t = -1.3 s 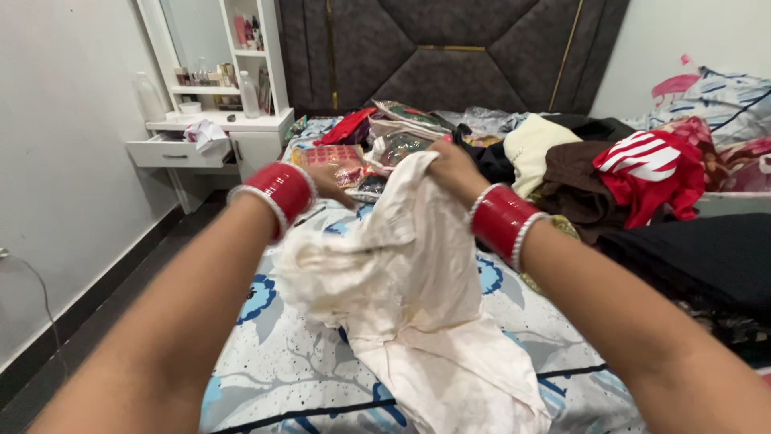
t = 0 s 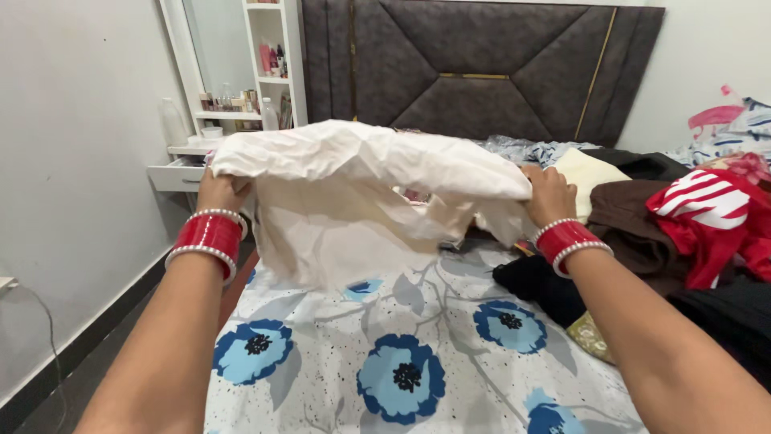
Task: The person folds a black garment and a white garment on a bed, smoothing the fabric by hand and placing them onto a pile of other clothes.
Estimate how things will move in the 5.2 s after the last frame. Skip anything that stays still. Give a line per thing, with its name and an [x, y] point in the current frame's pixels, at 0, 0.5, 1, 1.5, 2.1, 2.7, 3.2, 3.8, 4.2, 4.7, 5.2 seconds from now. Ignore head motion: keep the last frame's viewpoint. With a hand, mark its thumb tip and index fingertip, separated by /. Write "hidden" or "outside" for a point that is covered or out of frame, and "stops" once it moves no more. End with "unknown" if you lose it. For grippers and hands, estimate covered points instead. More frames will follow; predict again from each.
white trousers: [367, 193] [358, 277] [347, 279] [339, 279] [333, 294] [330, 313] [331, 322] [332, 319] [332, 317] [330, 315] [340, 332]
left hand: [248, 183]/[238, 164] [233, 353]/[232, 334] [254, 363]/[247, 352] [251, 370]/[248, 351] [257, 361]/[243, 354] [185, 388]/[193, 363] [319, 374]/[321, 370] [349, 388]/[343, 371] [348, 386]/[341, 370] [353, 380]/[343, 373] [359, 428]/[346, 386]
right hand: [530, 198]/[526, 176] [492, 310]/[486, 310] [323, 329]/[300, 312] [355, 331]/[357, 330] [400, 330]/[385, 318] [461, 391]/[455, 356] [434, 374]/[446, 355] [411, 358]/[408, 349] [417, 347]/[407, 323] [439, 330]/[434, 328] [517, 402]/[510, 390]

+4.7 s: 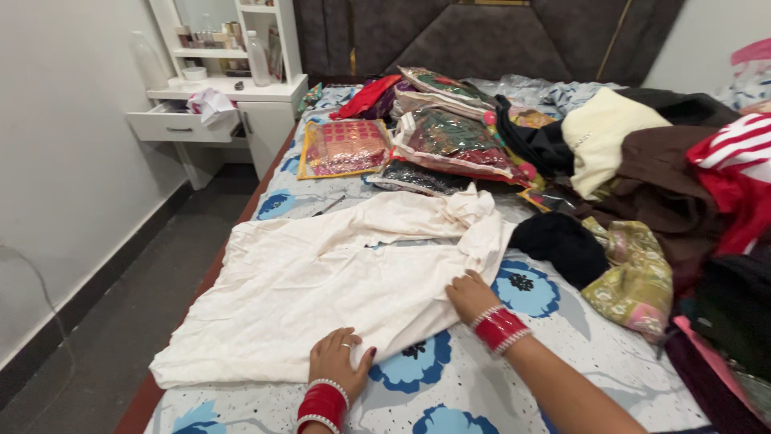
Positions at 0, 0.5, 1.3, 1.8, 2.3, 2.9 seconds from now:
white trousers: [343, 283] [355, 302] [370, 313] [365, 331] [378, 324] [369, 313]
left hand: [371, 351]/[360, 343] [380, 400]/[364, 357] [210, 381]/[228, 364] [286, 378]/[296, 353] [410, 390]/[384, 336] [376, 346]/[366, 311]
right hand: [458, 297]/[452, 295] [541, 371]/[534, 358] [600, 367]/[592, 370] [566, 387]/[572, 352] [702, 387]/[699, 376] [406, 366]/[410, 325]

